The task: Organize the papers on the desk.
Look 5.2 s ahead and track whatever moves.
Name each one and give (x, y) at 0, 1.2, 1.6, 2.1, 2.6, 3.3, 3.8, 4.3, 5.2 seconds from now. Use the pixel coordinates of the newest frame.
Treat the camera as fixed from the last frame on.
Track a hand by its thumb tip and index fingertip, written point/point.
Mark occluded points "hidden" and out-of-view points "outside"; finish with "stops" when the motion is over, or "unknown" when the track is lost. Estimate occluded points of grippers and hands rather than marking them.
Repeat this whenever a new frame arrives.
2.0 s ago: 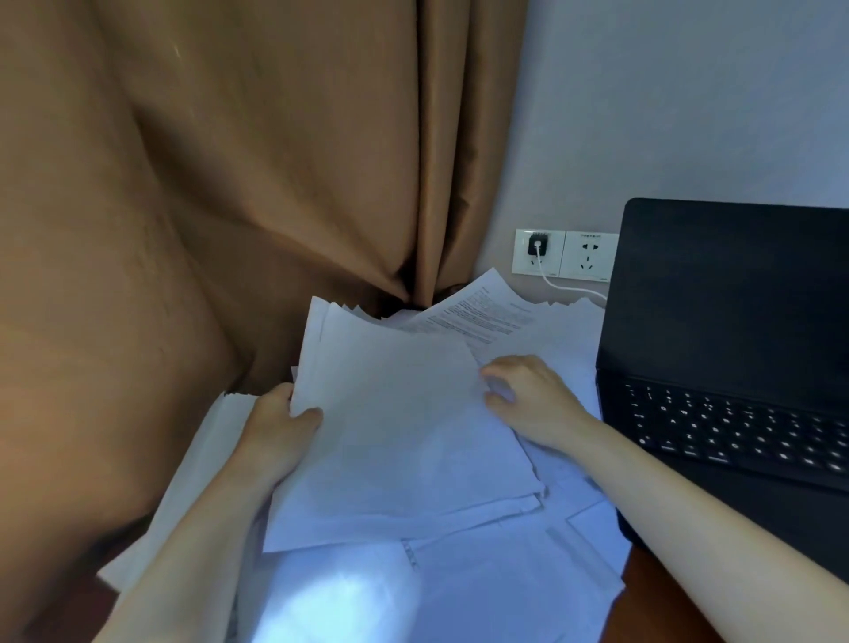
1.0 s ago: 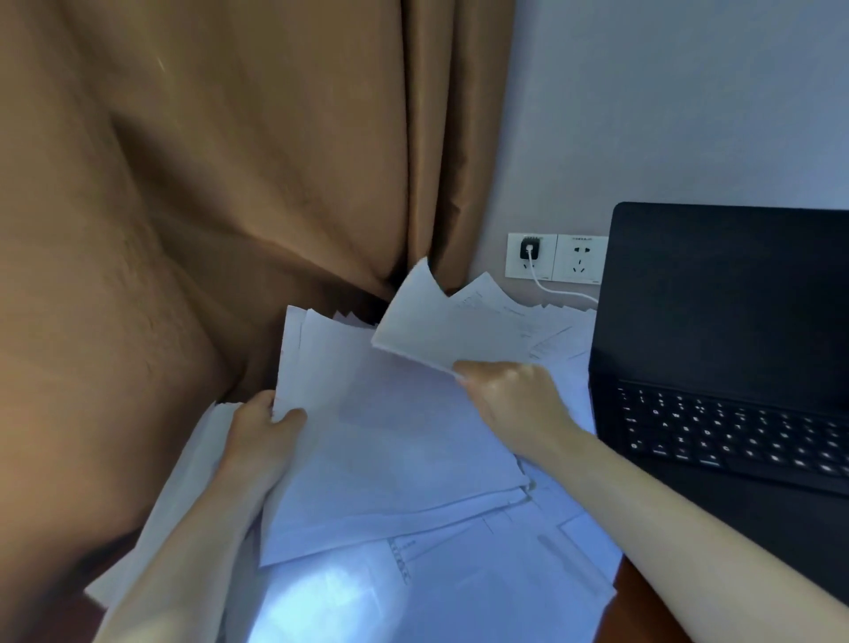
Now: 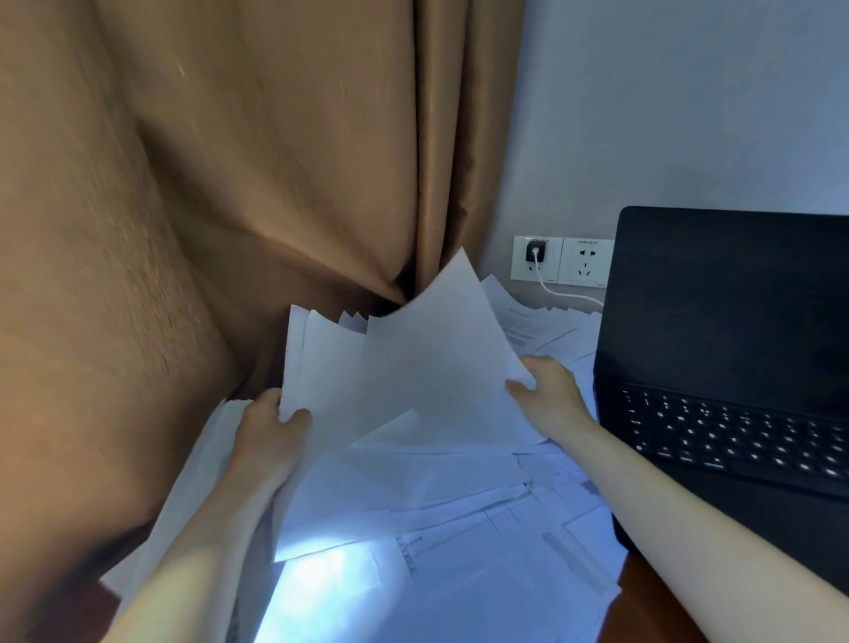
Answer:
stack of white papers: (365, 457) (391, 461) (359, 475) (393, 440) (384, 422) (364, 412) (358, 419) (396, 458) (398, 463)
blank white sheet: (444, 369) (438, 403) (423, 436) (403, 427) (382, 414) (360, 405) (358, 413) (399, 452) hidden
printed forms with QR codes: (517, 318) (517, 318) (517, 318) (517, 318) (517, 318) (444, 314) (536, 339) (535, 288) (521, 542)
left hand: (305, 404)/(307, 396) (309, 399)/(330, 405) (327, 395)/(338, 391) (292, 389)/(313, 403) (307, 401)/(302, 387) (283, 396)/(275, 380) (280, 406)/(276, 391) (321, 409)/(339, 405) (338, 417)/(347, 406)
right hand: (510, 378)/(506, 382) (510, 411)/(494, 379) (509, 412)/(477, 394) (484, 416)/(472, 415) (517, 358)/(530, 349) (516, 356)/(511, 337) (578, 354)/(571, 328) (553, 275)/(542, 247) (566, 413)/(584, 426)

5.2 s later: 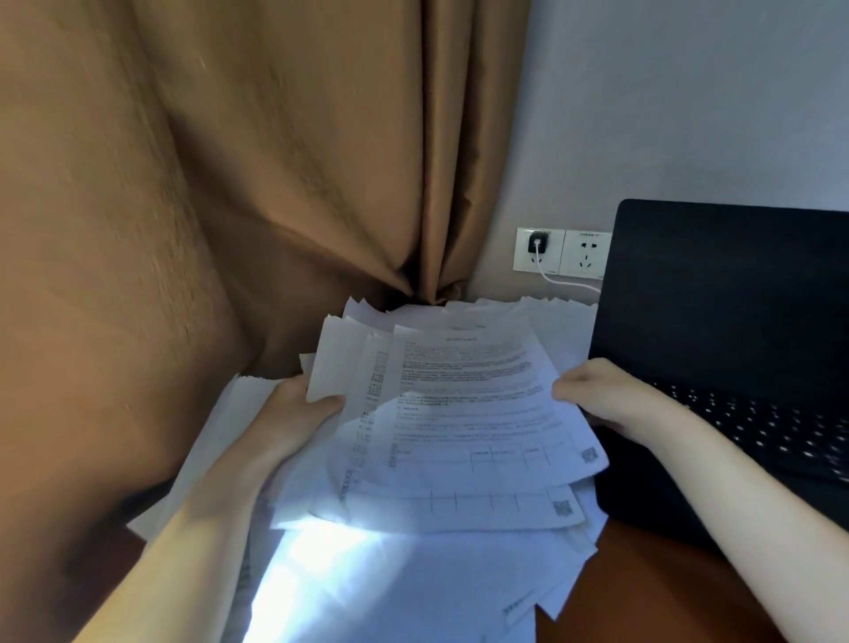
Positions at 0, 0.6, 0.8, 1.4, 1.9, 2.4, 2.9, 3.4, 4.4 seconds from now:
stack of white papers: (398, 437) (424, 430) (427, 428) (411, 433) (390, 409) (412, 410) (406, 399) (383, 370) (375, 401)
printed forms with QR codes: (464, 418) (453, 427) (453, 431) (417, 420) (394, 395) (416, 398) (409, 387) (382, 359) hidden
blank white sheet: hidden hidden hidden (535, 364) (519, 354) (491, 342) (486, 354) (482, 276) (375, 395)
left hand: (343, 393)/(352, 383) (352, 396)/(351, 379) (349, 386)/(356, 373) (340, 385)/(351, 371) (322, 373)/(323, 362) (351, 374)/(366, 364) (343, 354)/(351, 349) (312, 347)/(319, 342) (311, 352)/(318, 353)
right hand: (559, 395)/(573, 407) (521, 419)/(500, 386) (524, 386)/(504, 365) (502, 384)/(501, 371) (578, 369)/(566, 376) (486, 378)/(504, 396) (500, 396)/(501, 383) (494, 330)/(488, 343) (501, 416)/(513, 401)

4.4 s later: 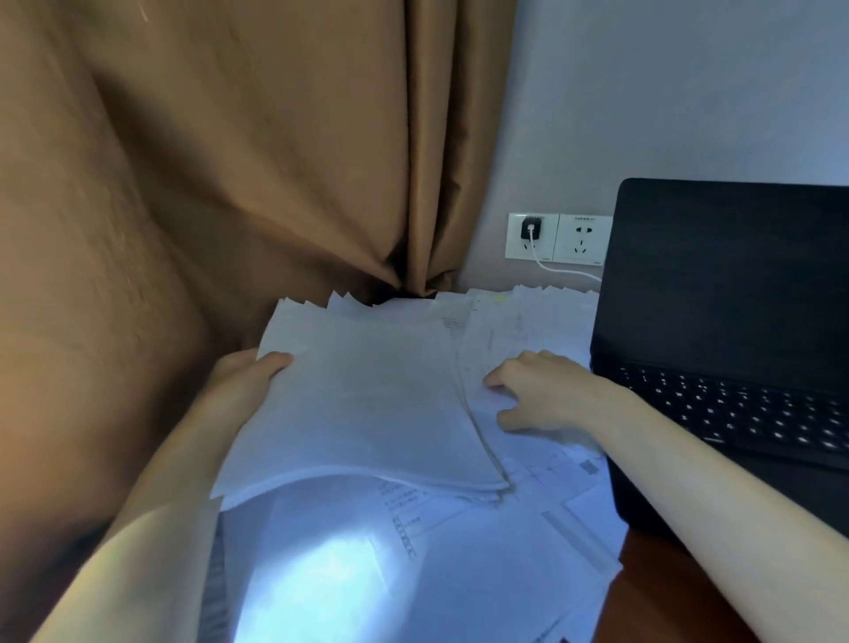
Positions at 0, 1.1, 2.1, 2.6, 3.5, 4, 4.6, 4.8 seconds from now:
stack of white papers: (365, 404) (360, 422) (383, 406) (387, 405) (385, 422) (352, 400) (357, 437) (366, 432)
sheet with red stamp and yellow mark: (517, 358) (391, 385) (417, 391) (407, 392) (386, 409) (352, 387) hidden hidden
sheet with gray certificate copy: hidden (534, 340) (534, 340) (534, 340) (534, 340) (527, 338) (379, 370) (372, 392)
left hand: (291, 353)/(299, 353) (287, 338)/(286, 363) (299, 373)/(298, 365) (318, 367)/(314, 348) (307, 368)/(312, 359) (275, 360)/(274, 351) (289, 337)/(292, 354) (313, 377)/(323, 374)
right hand: (502, 415)/(515, 397) (373, 440)/(424, 439) (497, 377)/(480, 375) (495, 371)/(500, 358) (487, 379)/(489, 365) (536, 371)/(525, 380) (399, 421)/(375, 423) (390, 423)/(406, 444)

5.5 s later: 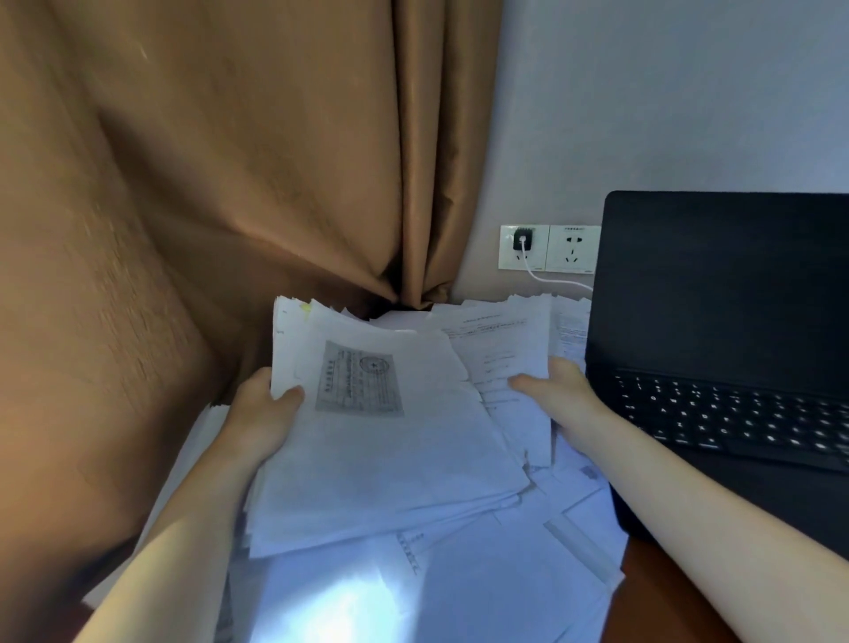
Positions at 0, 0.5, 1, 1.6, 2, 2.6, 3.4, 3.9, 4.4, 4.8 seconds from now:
stack of white papers: (378, 427) (371, 426) (384, 448) (388, 436) (373, 424) (382, 428) (371, 442) (394, 435) stops
printed sheet with title and fields: (501, 371) (561, 285) (413, 402) (395, 422) (376, 410) (386, 413) hidden hidden hidden hidden
densely printed pages: hidden hidden (540, 338) (540, 338) (537, 330) (511, 334) (417, 388) (432, 395) (427, 399) (393, 423)
left hand: (297, 383)/(297, 370) (289, 380)/(289, 369) (305, 377)/(318, 391) (311, 389)/(310, 374) (293, 379)/(285, 364) (306, 382)/(306, 369) (281, 343)/(316, 374) (316, 389)/(325, 377) (310, 375)/(325, 385) (325, 385)/(335, 372)
right hand: (509, 380)/(508, 366) (587, 301)/(585, 287) (471, 394)/(472, 358) (495, 388)/(504, 343) (569, 368)/(555, 373) (565, 376)/(556, 383) (458, 435)/(457, 444) (497, 388)/(512, 362) (515, 385)/(499, 379) (451, 408)/(452, 369)

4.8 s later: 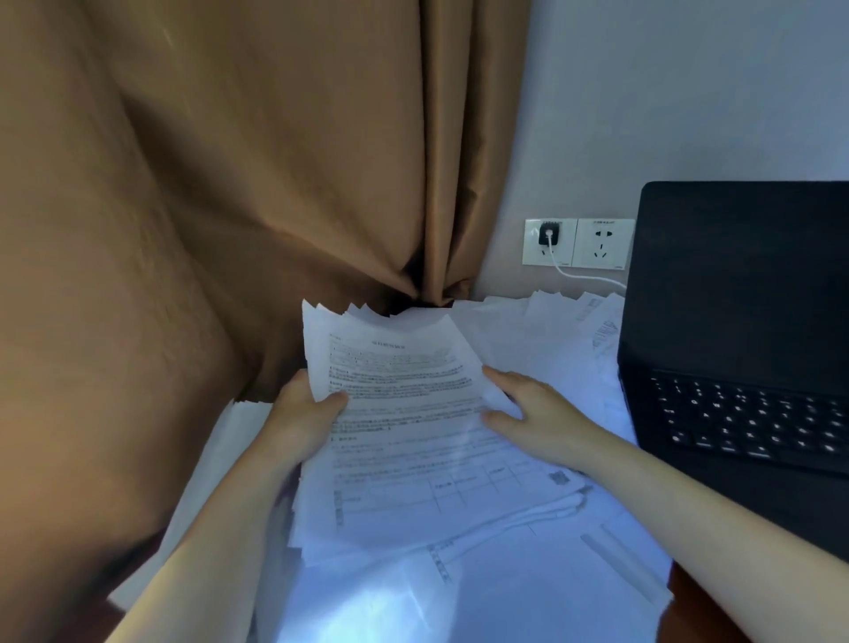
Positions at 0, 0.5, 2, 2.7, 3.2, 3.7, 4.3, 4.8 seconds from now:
stack of white papers: (418, 431) (400, 428) (433, 464) (453, 581) (413, 557) (374, 515) (374, 516) (397, 476)
densely printed pages: (418, 424) (405, 415) (443, 458) hidden hidden hidden hidden hidden
printed form with QR code: hidden hidden (635, 278) (465, 579) (413, 557) (380, 514) (378, 515) (402, 476)
white sheets with a bordered page: hidden hidden hidden (562, 407) (552, 419) (541, 427) (580, 321) (614, 343)
left hand: (347, 384)/(357, 370) (330, 375)/(332, 354) (345, 398)/(355, 389) (337, 465)/(349, 478) (288, 503)/(289, 464) (241, 489)/(235, 460) (248, 493)/(249, 461) (298, 442)/(295, 414)
right hand: (476, 409)/(477, 369) (555, 370)/(568, 360) (658, 353)/(660, 329) (552, 565)/(523, 462) (562, 443)/(574, 413) (541, 488)/(527, 460) (678, 407)/(652, 388) (698, 405)/(677, 381)

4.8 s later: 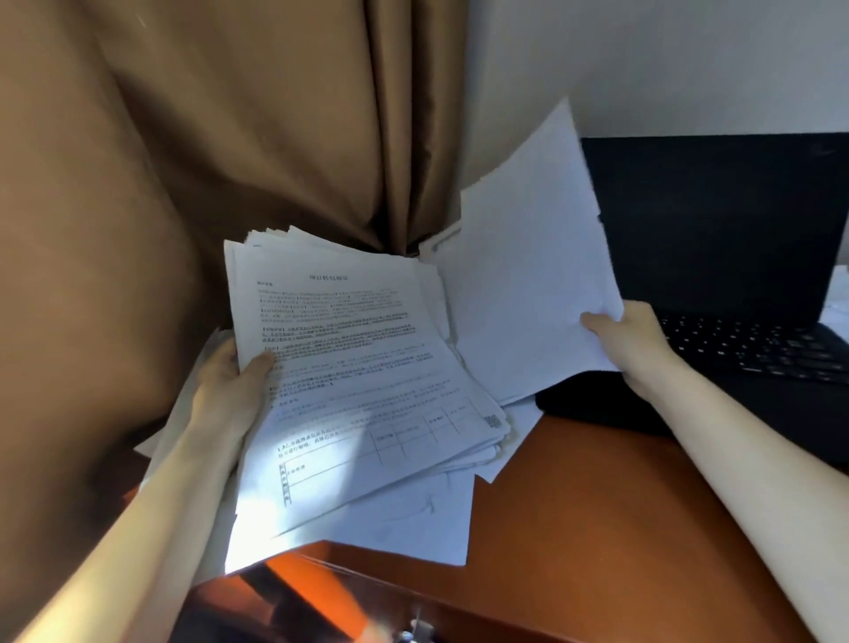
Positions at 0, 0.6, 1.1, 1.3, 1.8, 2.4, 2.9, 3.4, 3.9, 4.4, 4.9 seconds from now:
stack of white papers: (352, 378) (371, 424) (409, 398) (409, 400) (402, 362) (388, 221) (387, 249) (381, 234) (353, 343) (348, 338) (346, 341)
printed form with QR code: (356, 378) (371, 428) hidden hidden hidden hidden hidden hidden hidden hidden hidden
white sheets with a bordered page: (524, 272) (476, 287) (415, 339) (421, 354) (401, 355) (386, 241) (386, 252) (378, 236) (352, 342) (348, 336) (346, 339)
left hand: (271, 348)/(269, 331) (298, 345)/(306, 346) (321, 349)/(328, 331) (307, 348)/(319, 335) (323, 324)/(319, 310) (289, 142)/(226, 118) (293, 96)/(288, 94) (322, 261)/(317, 256) (289, 312)/(294, 312) (282, 315)/(291, 318) (279, 315)/(286, 323)
right hand: (584, 317)/(573, 301) (545, 332)/(539, 319) (526, 353)/(533, 326) (533, 371)/(519, 329) (481, 347)/(489, 321) (496, 133)/(506, 103) (450, 185)/(453, 153) (427, 278)/(435, 265) (467, 332)/(468, 314) (496, 303)/(495, 300) (480, 318)/(492, 277)

